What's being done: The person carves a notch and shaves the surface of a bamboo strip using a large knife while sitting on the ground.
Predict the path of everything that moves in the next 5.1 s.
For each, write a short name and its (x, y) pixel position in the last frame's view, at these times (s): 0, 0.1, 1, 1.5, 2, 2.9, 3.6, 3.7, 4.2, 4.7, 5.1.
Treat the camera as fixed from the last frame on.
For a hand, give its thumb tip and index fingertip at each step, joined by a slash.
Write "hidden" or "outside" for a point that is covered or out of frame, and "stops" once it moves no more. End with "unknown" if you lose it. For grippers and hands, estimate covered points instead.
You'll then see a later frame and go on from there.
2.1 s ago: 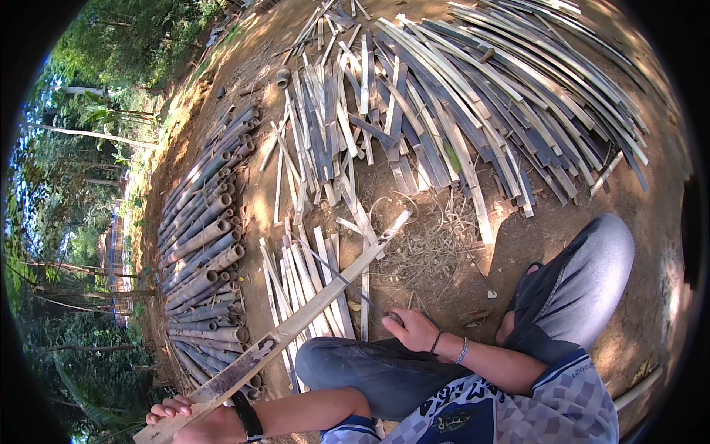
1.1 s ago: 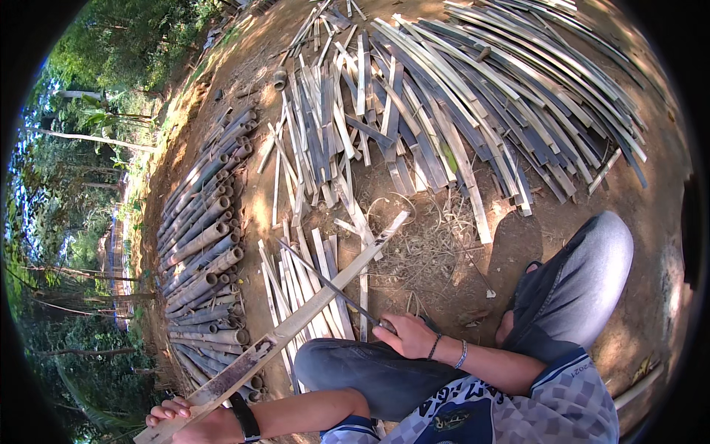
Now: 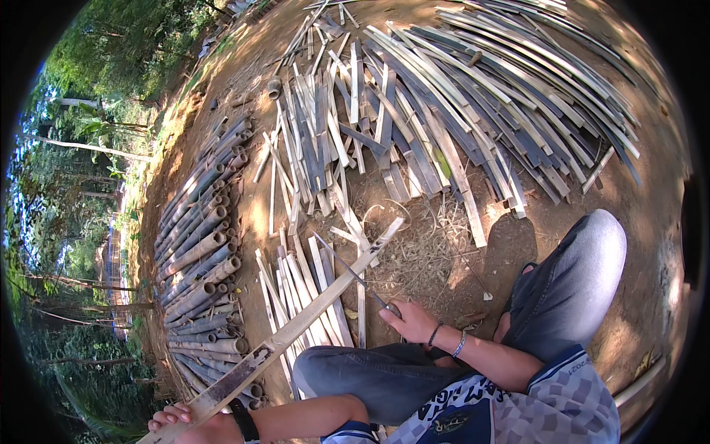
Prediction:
bamboo strip with dark patch: (280, 340) (280, 342) (276, 341) (276, 342) (274, 345) (284, 340) (287, 345) (285, 348) (277, 360) (290, 356) (293, 355)
large knife: (361, 280) (354, 282) (372, 261) (372, 261) (390, 258) (303, 325) (363, 273) (368, 268) (350, 284) (339, 303) (358, 281)
left hand: outside/(157, 421) outside/(157, 423) outside/(154, 419) outside/(151, 416) outside outside outside outside outside outside outside
right hand: (382, 312)/(394, 314) (384, 309)/(396, 314) (390, 299)/(400, 304) (395, 291)/(404, 297) (395, 287)/(406, 296) (358, 356)/(367, 347) (381, 314)/(391, 318) (384, 309)/(394, 315) (379, 330)/(391, 329) (375, 341)/(391, 345) (383, 321)/(396, 328)

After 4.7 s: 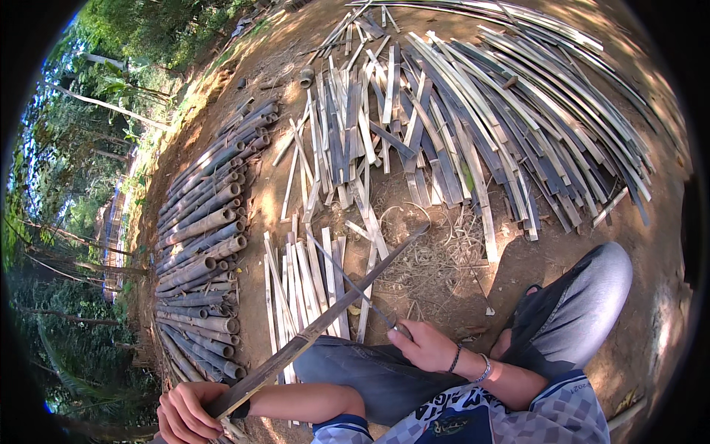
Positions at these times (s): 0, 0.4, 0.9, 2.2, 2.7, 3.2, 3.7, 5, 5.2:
bamboo strip with dark patch: (307, 336) (310, 335) (306, 332) (302, 329) (302, 322) (304, 325) (311, 328) (302, 323) (301, 323)
large knife: (358, 292) (378, 273) (362, 280) (383, 268) (384, 258) (366, 277) (404, 252) (381, 262) (353, 283)
left hand: outside outside (166, 440)/outside (163, 433)/(188, 439) (155, 425)/(181, 432) (162, 436)/(182, 440) outside (152, 432)/(179, 434) (152, 433)/(180, 434)
right hand: (390, 334)/(402, 341) (397, 316)/(406, 325) (398, 313)/(410, 321) (399, 308)/(409, 315) (403, 295)/(411, 308) (394, 313)/(400, 317) (415, 284)/(421, 297) (400, 298)/(407, 311) (391, 315)/(399, 321)

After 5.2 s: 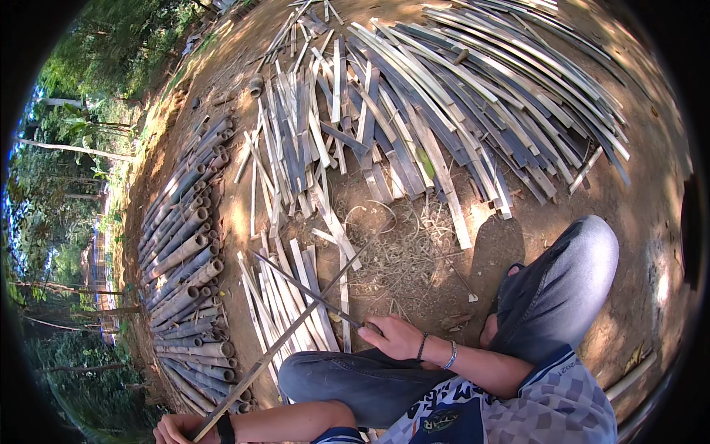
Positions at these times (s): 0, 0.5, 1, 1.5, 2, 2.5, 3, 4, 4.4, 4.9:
bamboo strip with dark patch: (271, 353) (271, 351) (265, 360) (256, 355) (260, 349) (260, 346) (263, 344) (266, 341) (253, 343) (250, 348)
large knife: (319, 300) (359, 265) (368, 261) (368, 264) (359, 259) (381, 246) (374, 245) (395, 238) (337, 274) (351, 286)
left hand: outside outside outside outside outside outside outside outside outside/(153, 425) (157, 440)/(160, 414)
right hand: (362, 327)/(374, 329) (382, 293)/(391, 304) (384, 287)/(393, 300) (378, 286)/(387, 295) (381, 284)/(393, 295) (391, 270)/(402, 284) (389, 270)/(400, 282) (399, 267)/(409, 279) (363, 308)/(379, 313) (376, 309)/(388, 313)

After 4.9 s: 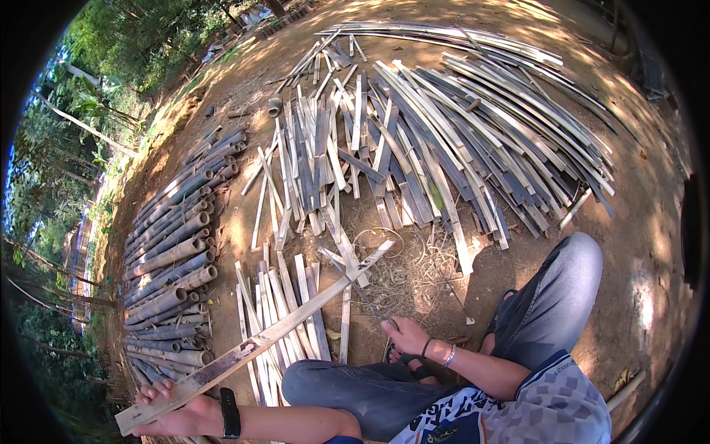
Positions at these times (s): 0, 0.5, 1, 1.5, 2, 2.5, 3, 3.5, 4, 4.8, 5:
large knife: (362, 297) (342, 296) (357, 283) (356, 277) (348, 289) (364, 270) (358, 282) (380, 267) (381, 264) (386, 267) (340, 285)
left hand: (134, 429)/(144, 399) (134, 435)/(143, 400) (132, 429)/(143, 395) (133, 428)/(144, 395) (132, 430)/(143, 396) (131, 429)/(141, 394) (131, 433)/(141, 396) (129, 433)/(138, 393) (126, 435)/(136, 396) (125, 443)/(134, 401) outside/(134, 406)
right hand: (385, 320)/(393, 327) (378, 321)/(386, 329) (379, 311)/(388, 316) (373, 313)/(384, 319) (372, 314)/(382, 322) (379, 306)/(389, 311) (380, 308)/(392, 315) (389, 297)/(397, 305) (389, 292)/(399, 303) (393, 295)/(402, 306) (372, 312)/(381, 316)

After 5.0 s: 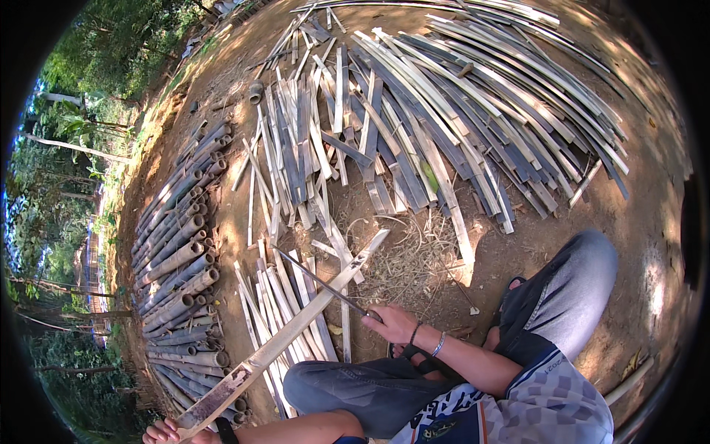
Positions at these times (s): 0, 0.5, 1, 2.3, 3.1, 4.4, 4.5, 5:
bamboo strip with dark patch: (257, 362) (256, 361) (258, 358) (260, 359) (245, 398) (444, 304) (456, 293) (535, 267)
large knife: (331, 290) (352, 270) (377, 260) (377, 259) (412, 237) hidden hidden hidden
left hand: outside/(152, 440) outside/(151, 443) outside/(153, 439) outside outside (227, 315)/(258, 293) (237, 312)/(270, 288) (320, 280)/(375, 213)
right hand: (365, 317)/(377, 317) (378, 299)/(388, 305) (387, 286)/(399, 295) (389, 287)/(396, 297) (415, 281)/(431, 271) (641, 349)/(635, 336) (642, 355)/(637, 341) unknown

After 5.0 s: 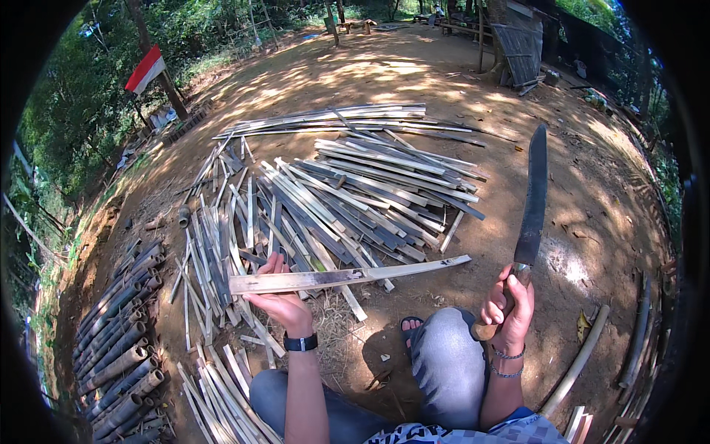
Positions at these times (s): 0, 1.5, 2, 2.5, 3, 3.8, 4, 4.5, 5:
bamboo strip with dark patch: (366, 274) (442, 300) (436, 255) (283, 276) (253, 270) (297, 273) (294, 270) (290, 273) (298, 261)
large knife: (529, 228) (499, 294) (501, 259) (339, 286) (269, 237) (292, 307) (285, 301) (281, 316) (287, 266)
left hand: (239, 299)/(264, 265) (356, 348)/(348, 338) (347, 397)/(331, 399) (324, 405)/(313, 410) (295, 403)/(286, 412) (313, 388)/(303, 397) stops
right hand: (513, 275)/(504, 276) (492, 344)/(494, 349) (497, 333)/(490, 333) (409, 343)/(421, 312) (319, 275)/(330, 263) (343, 319)/(361, 302) (332, 308)/(353, 293) (334, 312)/(349, 292) (337, 286)/(360, 275)

